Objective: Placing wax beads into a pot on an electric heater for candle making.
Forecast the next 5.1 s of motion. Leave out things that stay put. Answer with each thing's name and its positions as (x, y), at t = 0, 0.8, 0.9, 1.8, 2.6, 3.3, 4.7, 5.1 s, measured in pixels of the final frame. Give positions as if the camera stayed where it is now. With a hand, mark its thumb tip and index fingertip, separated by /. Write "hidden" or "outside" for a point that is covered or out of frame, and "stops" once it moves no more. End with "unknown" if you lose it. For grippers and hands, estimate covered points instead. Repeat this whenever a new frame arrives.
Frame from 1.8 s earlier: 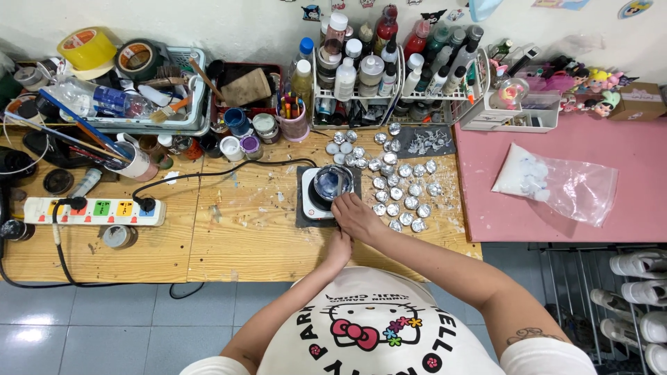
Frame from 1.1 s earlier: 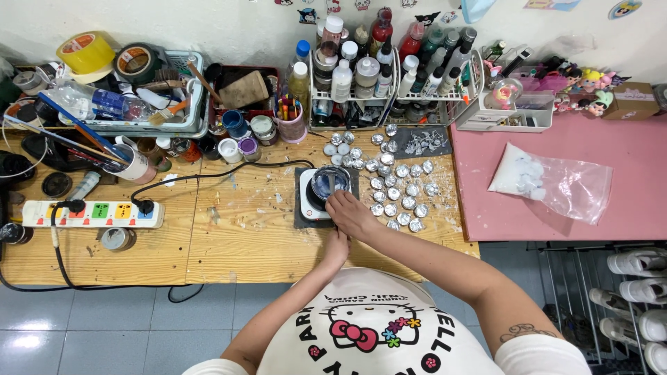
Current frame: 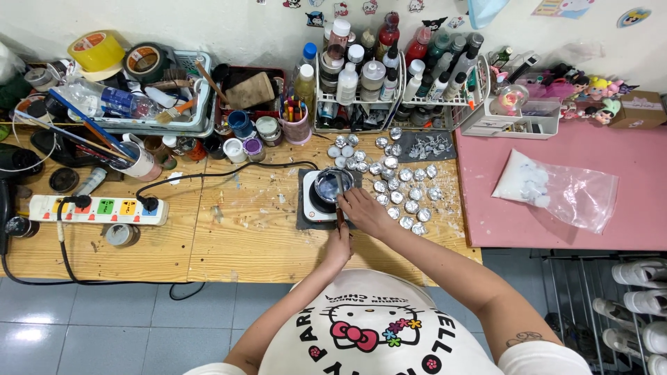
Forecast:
thin metal stirring spatula: (340, 184) (341, 191) (340, 189) (337, 197) (332, 185) (333, 199) (337, 182) (331, 188)
left hand: (345, 223)/(350, 236) (341, 224)/(345, 228) (341, 224)/(346, 231) (338, 225)/(340, 237) (317, 220)/(314, 236) (312, 217)/(308, 233) (292, 189)/(284, 193) (295, 182)/(286, 185)
right hand: (352, 209)/(341, 193) (352, 205)/(344, 194) (352, 201)/(343, 190) (359, 213)/(345, 208) (348, 198)/(336, 191) (356, 209)/(339, 207) (344, 187)/(341, 181) (349, 199)/(333, 194)

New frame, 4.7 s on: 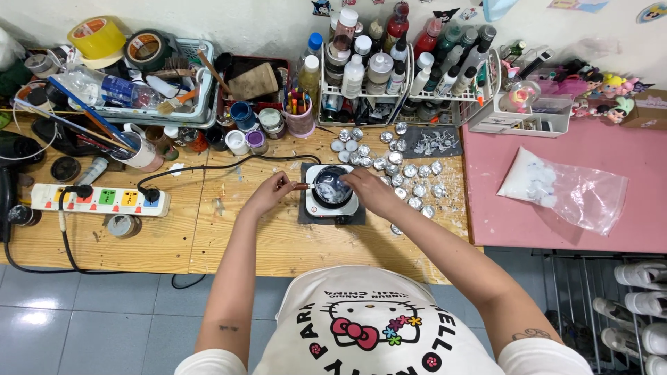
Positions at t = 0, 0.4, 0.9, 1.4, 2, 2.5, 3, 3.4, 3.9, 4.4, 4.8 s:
thin metal stirring spatula: (341, 179) (335, 186) (340, 194) (351, 182) (348, 195) (348, 200) (345, 195) (341, 194) (338, 188) (338, 200) (346, 184)
left hand: (295, 185)/(287, 188) (298, 178)/(289, 180) (299, 179)/(290, 181) (304, 210)/(298, 222) (336, 223)/(339, 232) (359, 220)/(363, 230) (364, 224)/(370, 228) (360, 219)/(368, 226) (354, 221)/(359, 232) (352, 219)/(359, 228) (340, 218)/(345, 230)
right hand: (348, 185)/(345, 178) (353, 196)/(337, 192) (362, 204)/(347, 204) (370, 196)/(355, 187) (367, 210)/(351, 197) (363, 216)/(354, 197) (355, 217)/(349, 202) (354, 216)/(345, 204) (350, 203)/(339, 187) (352, 218)/(341, 210) (367, 200)/(349, 191)

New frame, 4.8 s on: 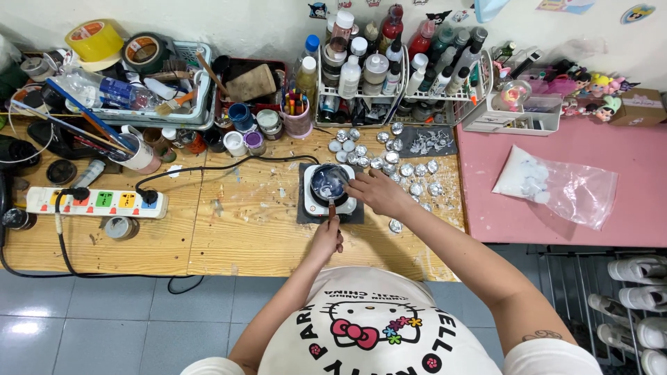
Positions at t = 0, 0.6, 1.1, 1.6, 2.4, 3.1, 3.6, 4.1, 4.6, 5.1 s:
thin metal stirring spatula: (343, 180) (338, 196) (340, 193) (329, 185) (331, 180) (331, 174) (339, 172) (337, 173) stops
left hand: (336, 216)/(341, 228) (335, 214)/(341, 226) (352, 211)/(359, 223) (365, 214)/(365, 210) (360, 213)/(365, 212) (338, 214)/(342, 227) stops
right hand: (363, 196)/(346, 187) (359, 201)/(347, 195) (356, 207)/(346, 190) (337, 207)/(336, 199) (336, 207)/(332, 200) (352, 180)/(337, 179) (354, 175)/(343, 174) (342, 177)/(344, 173) stops

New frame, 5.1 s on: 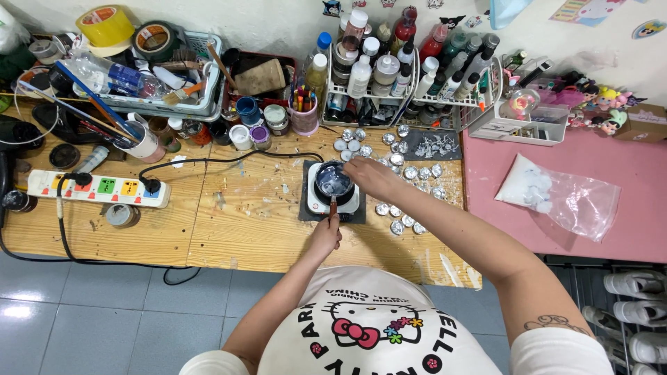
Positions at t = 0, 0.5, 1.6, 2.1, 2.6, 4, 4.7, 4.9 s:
thin metal stirring spatula: (341, 171) (335, 170) (344, 174) (343, 180) (336, 169) (353, 178) (351, 172) (345, 179)
left hand: (337, 214)/(340, 227) (339, 215)/(341, 227) (301, 185)/(292, 195) (298, 164)/(283, 168) (301, 161)/(289, 161) (302, 161)/(289, 164) (297, 173)/(285, 179) (300, 184)/(289, 193)
right hand: (345, 175)/(349, 172) (336, 174)/(344, 174) (348, 181)/(350, 174) (348, 193)/(347, 185) (343, 185)/(339, 174) (365, 188)/(361, 185) (357, 177)/(355, 172) (349, 185)/(347, 178)

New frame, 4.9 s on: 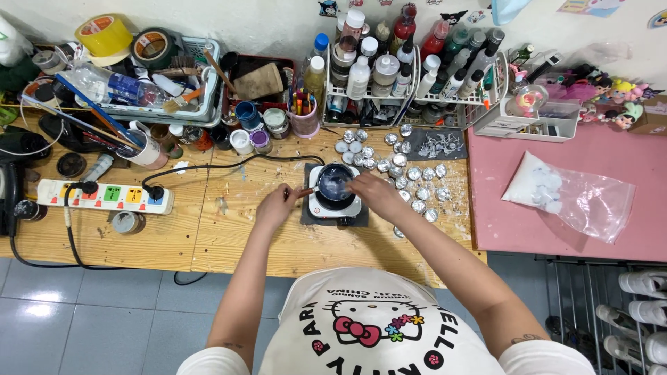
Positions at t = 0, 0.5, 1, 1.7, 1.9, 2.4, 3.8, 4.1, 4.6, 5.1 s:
left hand: (300, 189)/(291, 197) (312, 211)/(304, 222) (326, 223)/(325, 232) (329, 223)/(330, 232) (329, 223)/(330, 232) (329, 224)/(332, 233) (335, 225)/(336, 236) stops
right hand: (349, 190)/(347, 183) (355, 180)/(359, 186) (366, 177)/(363, 184) (365, 181)/(363, 183) (366, 177)/(363, 183) (366, 181)/(365, 183) (373, 202)/(361, 196) (362, 201)/(355, 192) (375, 187)/(360, 183) (359, 194)/(360, 189)

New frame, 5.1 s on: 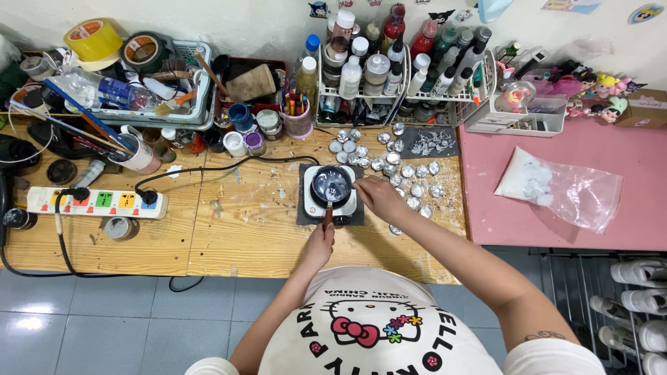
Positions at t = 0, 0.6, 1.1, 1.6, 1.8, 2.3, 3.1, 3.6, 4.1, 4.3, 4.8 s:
left hand: (333, 224)/(334, 233) (333, 224)/(334, 233) (328, 224)/(328, 232) (323, 225)/(322, 234) stops
right hand: (353, 192)/(354, 186) (347, 194)/(344, 188) (348, 187)/(349, 184) (348, 187)/(346, 183) (353, 189)/(352, 185) (349, 190)/(350, 187) (353, 178)/(354, 180) (347, 178)/(351, 178) (345, 184)/(344, 181) (351, 176)/(354, 178) (343, 184)/(345, 181)

